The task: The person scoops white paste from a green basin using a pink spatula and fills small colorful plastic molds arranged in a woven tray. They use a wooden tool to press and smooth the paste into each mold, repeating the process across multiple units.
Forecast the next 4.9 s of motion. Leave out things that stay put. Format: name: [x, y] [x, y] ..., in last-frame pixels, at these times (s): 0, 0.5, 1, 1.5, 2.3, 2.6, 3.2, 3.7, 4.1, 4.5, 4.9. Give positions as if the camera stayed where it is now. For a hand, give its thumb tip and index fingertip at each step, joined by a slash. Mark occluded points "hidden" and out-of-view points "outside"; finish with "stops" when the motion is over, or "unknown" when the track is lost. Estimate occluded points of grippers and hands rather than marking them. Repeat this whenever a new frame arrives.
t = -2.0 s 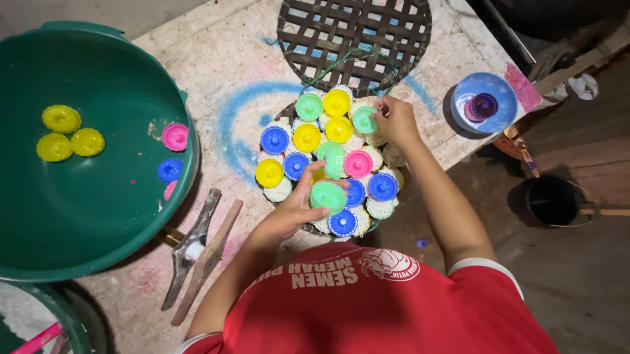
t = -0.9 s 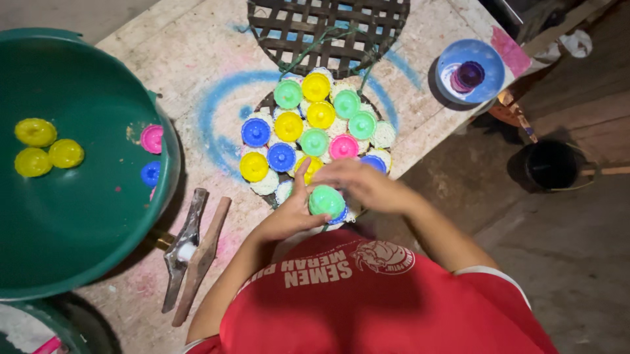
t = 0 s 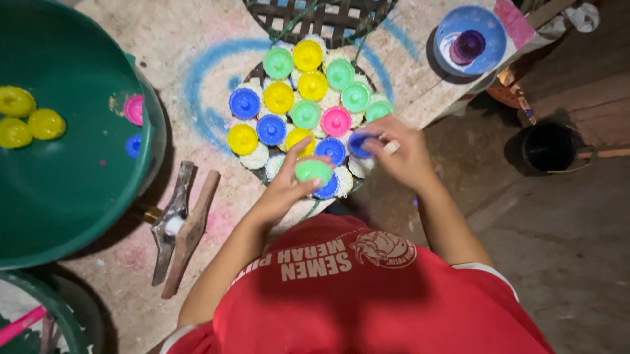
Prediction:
green plastic mold: hidden [354, 168] [352, 166] [348, 186] [319, 167] stops
green plastic mold: [313, 173] [289, 166] [283, 163] [283, 163] [283, 163] [283, 163] [283, 163] [283, 163] hidden hidden hidden
dough press barrel with handles and brass tube: [171, 225] [171, 225] [171, 225] [169, 220] [238, 184] [253, 170] [237, 161] [245, 160] [245, 161] [247, 158] [262, 140]
wooden press plunger: [192, 233] [192, 233] [192, 233] [190, 225] [249, 152] [265, 140] [246, 142] [256, 140] [254, 141] [256, 138] [261, 124]
left hand: [322, 184]/[310, 138] [339, 177]/[339, 141] [335, 168]/[334, 133] [215, 201]/[168, 174] [126, 129]/[177, 81] [179, 123]/[197, 115] [174, 117]/[190, 119] [183, 113]/[199, 115] [176, 111]/[195, 115] [174, 107]/[194, 109] [231, 115]/[259, 114]
right hand: [366, 146]/[365, 131] [366, 184]/[362, 175] [363, 184]/[361, 173] [334, 183]/[327, 176] [320, 147]/[325, 183] [319, 133]/[346, 170] [290, 147]/[317, 156] [295, 143]/[324, 155] [295, 141]/[328, 159] [298, 137]/[325, 153] [300, 125]/[323, 145]

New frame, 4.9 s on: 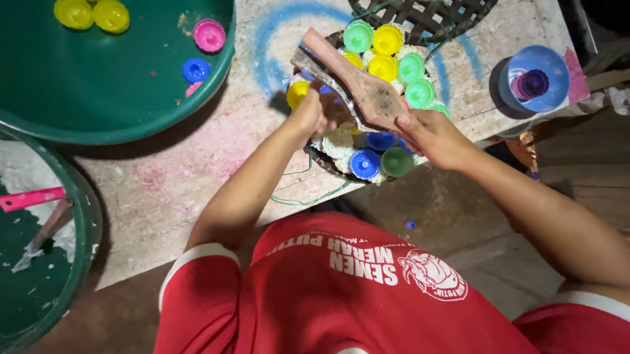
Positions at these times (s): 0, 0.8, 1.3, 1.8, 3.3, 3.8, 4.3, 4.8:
dough press barrel with handles and brass tube: [354, 116] [365, 117] [365, 120] [374, 101] outside outside outside outside
wooden press plunger: [375, 100] [379, 99] [375, 103] [401, 89] outside outside outside outside
left hand: [314, 80]/[335, 89] [304, 37]/[316, 54] [307, 48]/[312, 70] [333, 76]/[349, 83] outside outside outside outside
right hand: [402, 115]/[406, 142] [409, 104]/[419, 142] [401, 110]/[409, 128] [427, 100]/[428, 129] outside outside outside [28, 280]/[22, 260]

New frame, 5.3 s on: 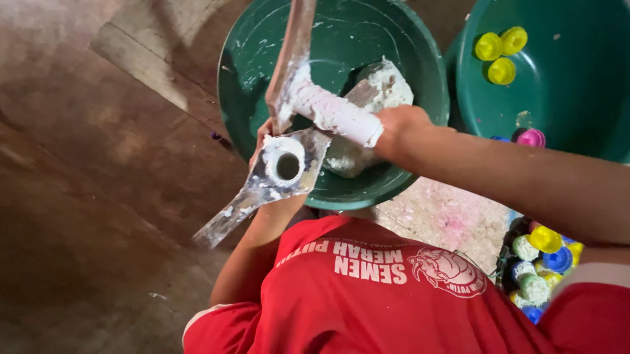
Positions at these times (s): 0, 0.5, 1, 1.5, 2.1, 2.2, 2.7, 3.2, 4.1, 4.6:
dough press barrel with handles and brass tube: [285, 165] [288, 158] [290, 143] [322, 117] [328, 110] [334, 108] [316, 109] [318, 110] [289, 97] [301, 98]
wooden press plunger: [290, 87] [291, 80] [295, 62] [367, 58] [368, 50] [369, 51] [363, 54] [369, 58] [324, 34] [340, 38]
long wooden stick: hidden [360, 166] [376, 149] [465, 116] [458, 116] [420, 123] [492, 107] [479, 119] [498, 139] [436, 126]
pink-handled spatula: [423, 128] [449, 130] stops
left hand: [319, 148]/[282, 117] [272, 127]/[279, 107] [316, 122]/[292, 91] [346, 114]/[340, 65] [344, 110]/[330, 61] [350, 115]/[345, 67] [344, 120]/[340, 97] [337, 114]/[336, 79] [334, 97]/[318, 58] [313, 99]/[313, 60]
right hand: [364, 139]/[363, 134] [390, 181]/[363, 164] [390, 160]/[366, 150] [455, 127]/[435, 104] [427, 140]/[415, 124] [392, 128]/[387, 108] [453, 128]/[430, 102] [439, 144]/[432, 126] [471, 143]/[453, 108] [402, 141]/[394, 118]

